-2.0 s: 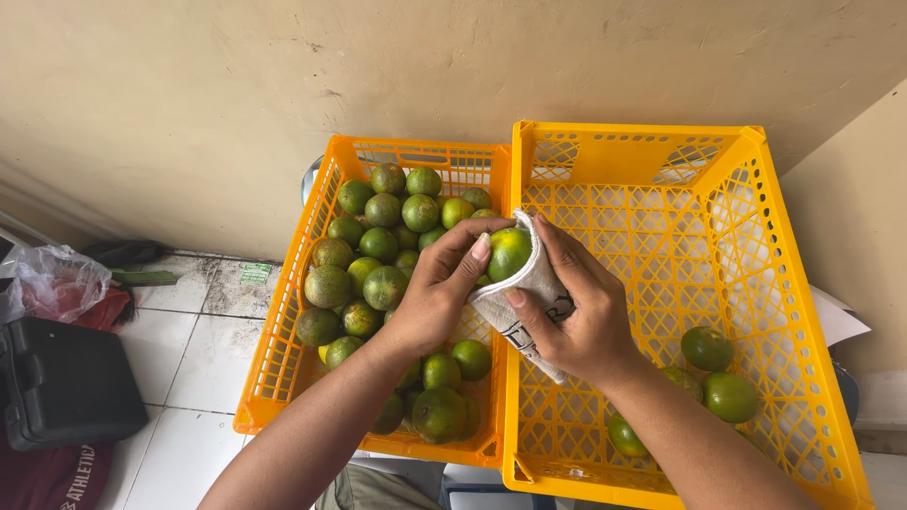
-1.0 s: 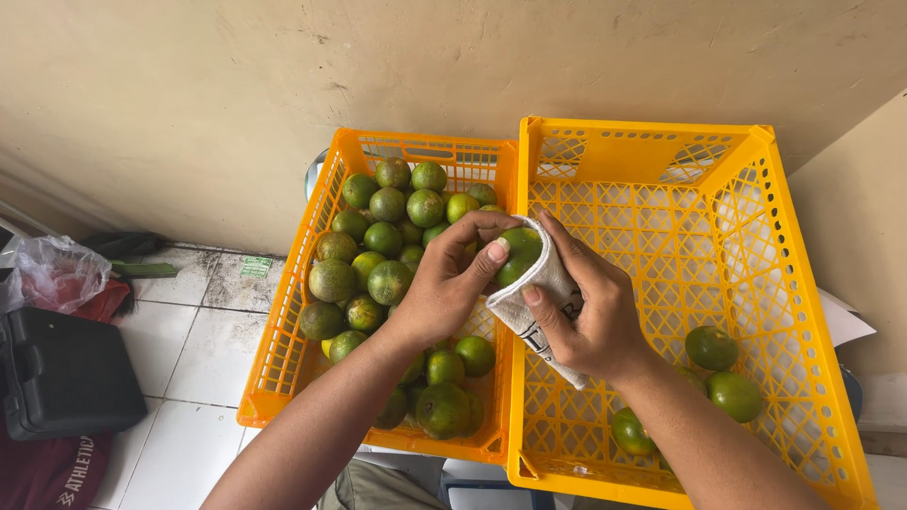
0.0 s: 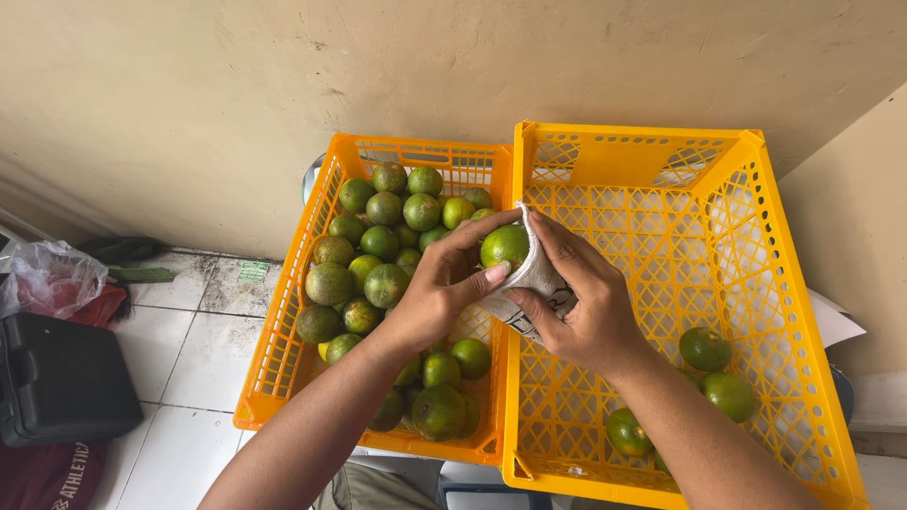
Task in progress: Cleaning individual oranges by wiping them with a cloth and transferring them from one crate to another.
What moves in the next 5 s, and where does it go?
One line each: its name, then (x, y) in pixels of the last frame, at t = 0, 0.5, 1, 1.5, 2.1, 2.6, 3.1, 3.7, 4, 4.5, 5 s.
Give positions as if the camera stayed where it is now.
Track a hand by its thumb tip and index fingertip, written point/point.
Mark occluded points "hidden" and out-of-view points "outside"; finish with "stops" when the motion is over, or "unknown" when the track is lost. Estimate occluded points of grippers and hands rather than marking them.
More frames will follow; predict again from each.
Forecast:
green orange: (506, 251) (505, 246) (518, 255) (530, 242) (523, 250) (503, 250) (521, 248) (515, 255) (521, 262) (506, 255) (518, 245)
white printed cloth: (529, 290) (528, 291) (544, 305) (542, 291) (541, 302) (529, 285) (537, 306) (528, 299) (532, 310) (524, 292) (536, 308)
left hand: (508, 267)/(518, 212) (501, 252)/(504, 222) (522, 281)/(525, 228) (512, 264)/(503, 214) (525, 277)/(520, 207) (501, 250)/(495, 220) (519, 273)/(512, 223) (514, 266)/(522, 222) (495, 245)/(521, 230) (482, 236)/(493, 231) (511, 261)/(505, 217)
right hand: (512, 291)/(530, 218) (519, 284)/(529, 218) (560, 263)/(533, 216) (554, 274)/(561, 209) (554, 264)/(544, 211) (517, 282)/(521, 226) (550, 272)/(544, 213) (523, 280)/(535, 222) (556, 270)/(540, 219) (513, 286)/(519, 228) (547, 267)/(543, 212)

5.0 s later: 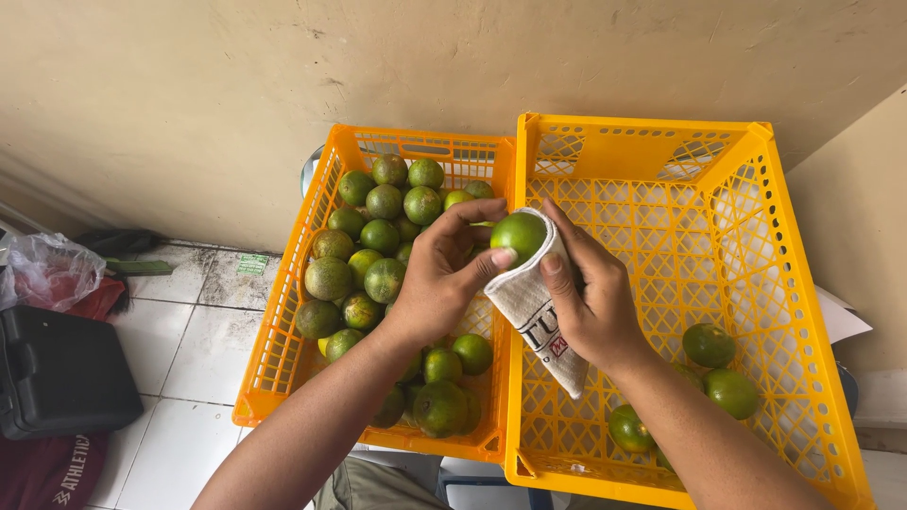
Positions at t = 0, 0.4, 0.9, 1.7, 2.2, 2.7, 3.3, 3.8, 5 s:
green orange: (519, 239) (509, 246) (519, 246) (519, 244) (514, 245) (519, 248) (505, 254) (507, 250) (513, 250)
white printed cloth: (537, 303) (527, 286) (535, 302) (533, 300) (529, 288) (537, 302) (525, 307) (524, 291) (538, 307)
left hand: (511, 255)/(506, 212) (488, 232)/(509, 229) (509, 266)/(506, 218) (503, 253)/(510, 213) (505, 259)/(517, 209) (507, 253)/(520, 216) (496, 240)/(508, 223) (488, 237)/(498, 220) (477, 227)/(513, 214)
right hand: (549, 262)/(545, 206) (518, 278)/(525, 219) (554, 266)/(541, 210) (541, 268)/(546, 205) (524, 278)/(535, 209) (540, 264)/(536, 202) (521, 275)/(523, 214) (517, 281)/(523, 215) (558, 255)/(533, 209)

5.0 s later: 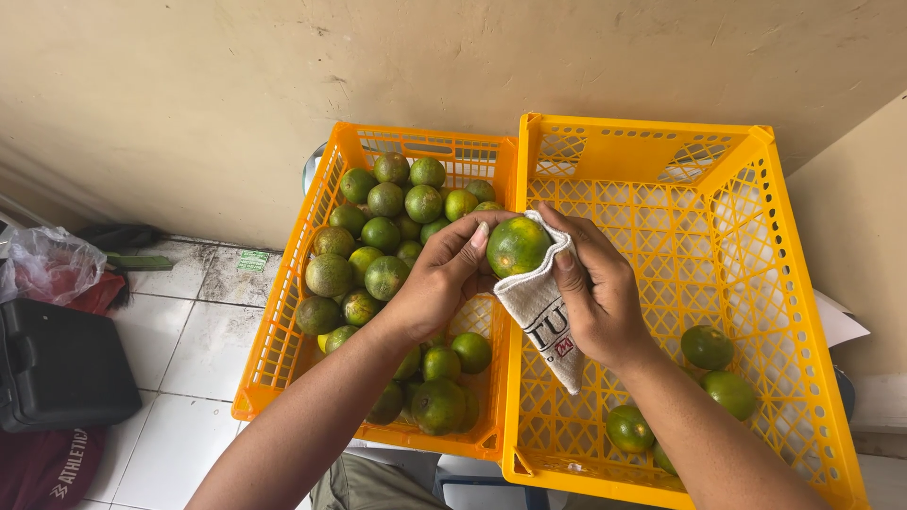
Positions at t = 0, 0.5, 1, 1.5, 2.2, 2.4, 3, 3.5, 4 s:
white printed cloth: (541, 305) (540, 305) (535, 303) (531, 282) (543, 308) (538, 305) stops
left hand: (482, 225)/(518, 212) (477, 219)/(511, 218) (501, 238)/(521, 201) (522, 265)/(522, 222) (521, 269)/(528, 221) (500, 240)/(498, 207) (505, 248)/(527, 222) (482, 226)/(506, 234) (487, 223)/(506, 240)
right hand: (562, 253)/(539, 207) (552, 256)/(536, 209) (538, 267)/(544, 205) (521, 279)/(513, 227) (550, 265)/(538, 206) (547, 266)/(542, 203) (549, 262)/(536, 205) (545, 261)/(534, 209) (541, 266)/(535, 210)

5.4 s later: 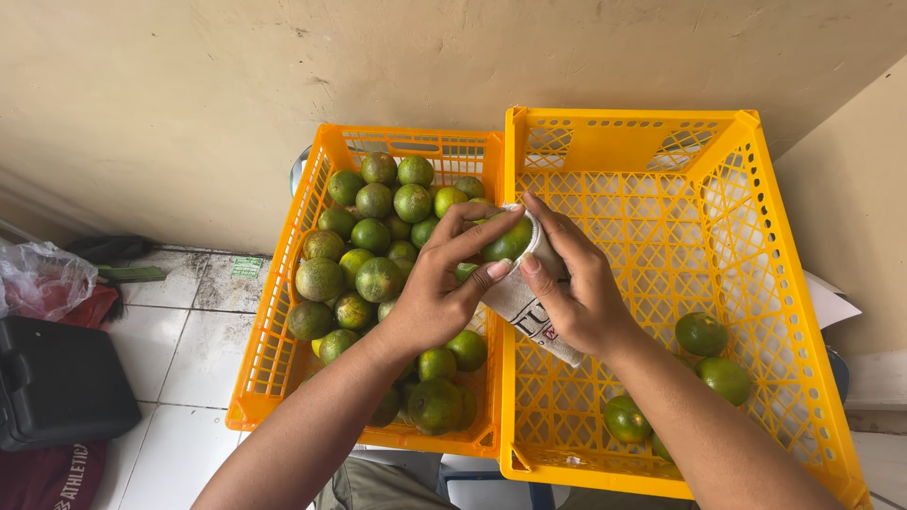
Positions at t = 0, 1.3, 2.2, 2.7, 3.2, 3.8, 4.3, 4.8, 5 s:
green orange: (506, 238) (508, 243) (502, 252) (514, 234) (507, 250) (499, 262) (514, 247) (496, 259) (511, 242)
white printed cloth: (527, 299) (520, 301) (517, 305) (517, 292) (517, 304) (515, 312) (522, 305) (509, 309) (519, 301)
left hand: (504, 261)/(517, 208) (487, 245)/(509, 217) (481, 233)/(495, 223) (490, 241)/(502, 209) (501, 240)/(517, 217) (480, 230)/(495, 224) (501, 256)/(517, 222) (475, 235)/(490, 233) (502, 252)/(515, 212)
right hand: (528, 265)/(523, 197) (523, 264)/(524, 197) (508, 283)/(515, 209) (518, 267)/(540, 194) (507, 281)/(520, 209) (505, 293)/(510, 216) (530, 260)/(525, 202) (502, 282)/(504, 216) (522, 265)/(529, 198)

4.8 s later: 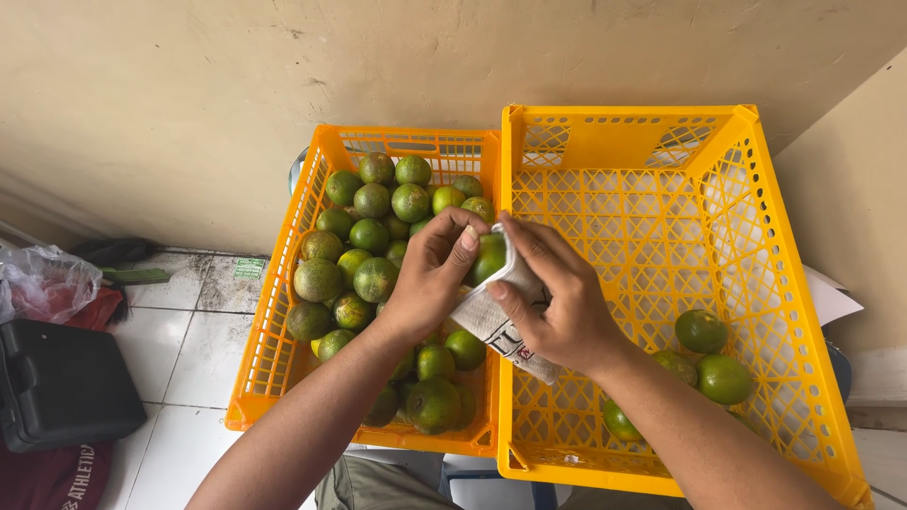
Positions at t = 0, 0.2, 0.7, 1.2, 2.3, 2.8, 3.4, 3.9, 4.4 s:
green orange: (490, 259) (505, 242) (497, 245) (508, 248) (495, 242) (494, 235) (480, 233) (479, 251) (492, 226)
white printed cloth: (503, 309) (513, 301) (511, 292) (524, 298) (523, 290) (524, 300) (509, 280) (509, 297) (516, 287)
left hand: (470, 235)/(485, 233) (496, 252)/(509, 212) (467, 227)/(481, 215) (487, 241)/(508, 220) (460, 223)/(479, 231) (501, 260)/(487, 217) (487, 239)/(488, 205) (439, 214)/(476, 210) (488, 238)/(492, 193)
right hand: (496, 282)/(497, 216) (515, 265)/(522, 197) (512, 271)/(520, 221) (533, 256)/(521, 218) (535, 258)/(519, 214) (531, 259)/(513, 211) (508, 271)/(505, 224) (516, 265)/(501, 221) (528, 257)/(523, 207)

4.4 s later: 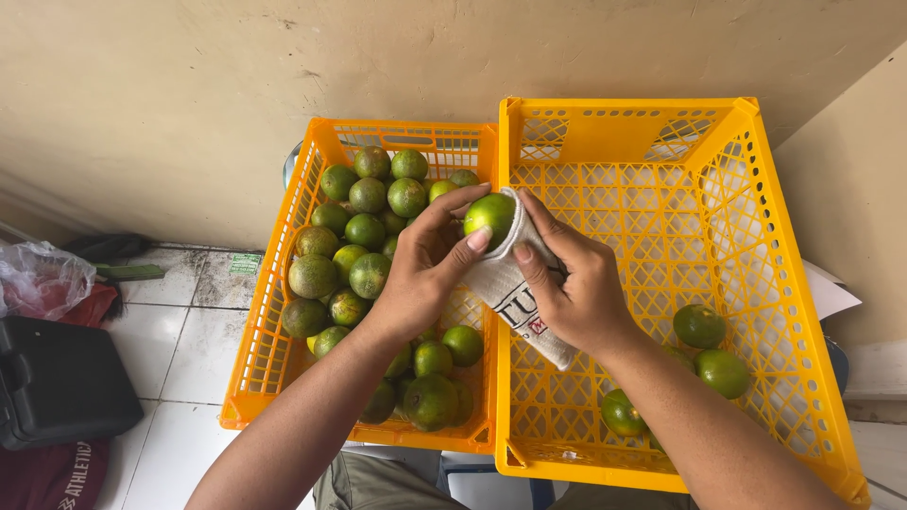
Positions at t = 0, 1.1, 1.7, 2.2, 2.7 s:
green orange: (490, 221) (496, 229) (435, 186) (434, 190) (446, 195)
white printed cloth: (514, 283) (512, 283) (498, 283) (481, 367) (483, 282)
left hand: (487, 234)/(490, 188) (483, 233)/(503, 198) (390, 182)/(417, 160) (392, 182)/(414, 162) (405, 186)/(428, 167)
right hand: (527, 253)/(521, 202) (518, 256)/(521, 197) (523, 256)/(497, 219) (461, 384)/(460, 345) (466, 308)/(491, 210)

